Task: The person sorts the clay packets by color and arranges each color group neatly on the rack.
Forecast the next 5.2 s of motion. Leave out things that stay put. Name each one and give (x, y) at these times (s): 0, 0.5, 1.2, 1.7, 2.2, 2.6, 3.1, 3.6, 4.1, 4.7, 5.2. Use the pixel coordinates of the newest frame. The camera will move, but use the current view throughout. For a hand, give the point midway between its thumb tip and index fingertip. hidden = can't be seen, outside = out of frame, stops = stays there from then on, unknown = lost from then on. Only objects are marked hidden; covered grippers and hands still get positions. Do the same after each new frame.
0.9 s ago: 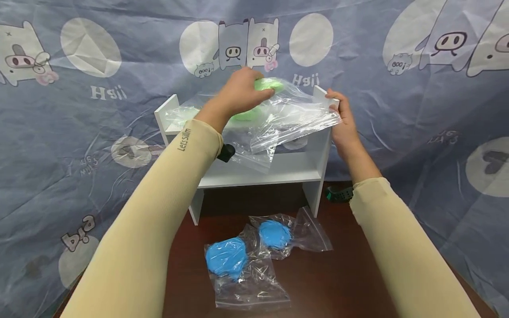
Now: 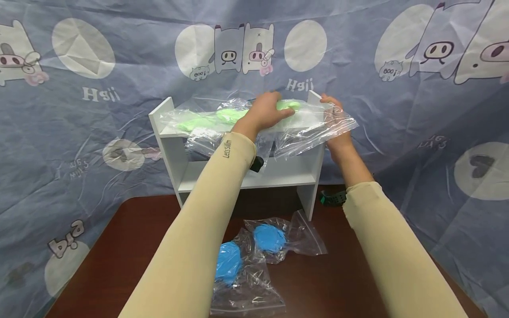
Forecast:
left hand: (294, 105) (296, 101) (288, 84) (293, 108) (296, 161) (281, 196) (259, 223) (234, 235) (224, 249) (221, 258) (222, 259)

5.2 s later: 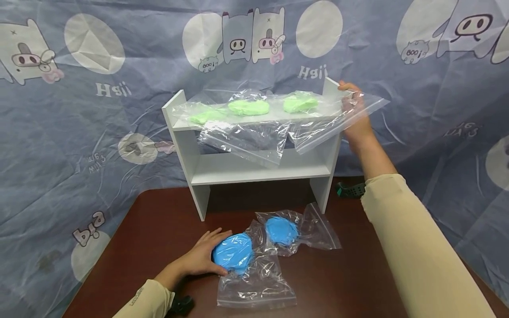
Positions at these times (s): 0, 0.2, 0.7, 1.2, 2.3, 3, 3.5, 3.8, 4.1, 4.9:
larger blue clay in clear bag: (234, 253) (231, 251) (227, 247) (223, 239) (220, 185) (223, 160) (225, 163) (225, 163) (224, 165) (222, 167)
left hand: (236, 252) (234, 251) (231, 246) (227, 238) (221, 185) (225, 156) (225, 162) (225, 162) (223, 162) (243, 174)

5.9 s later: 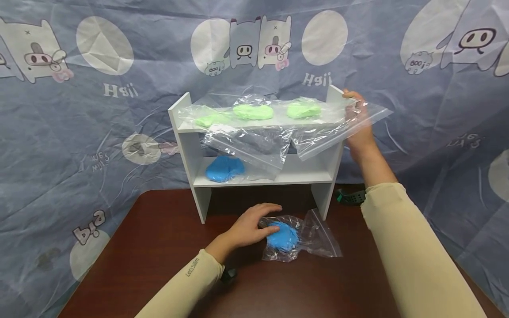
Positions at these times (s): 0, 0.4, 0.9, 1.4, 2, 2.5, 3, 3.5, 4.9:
smaller blue clay in clear bag: (282, 236) (282, 236) (282, 236) (282, 237) (282, 240) (282, 244) (281, 244) (282, 233) (277, 167)
left hand: (287, 219) (289, 233) (287, 234) (288, 236) (287, 240) (288, 244) (286, 243) (287, 230) (281, 163)

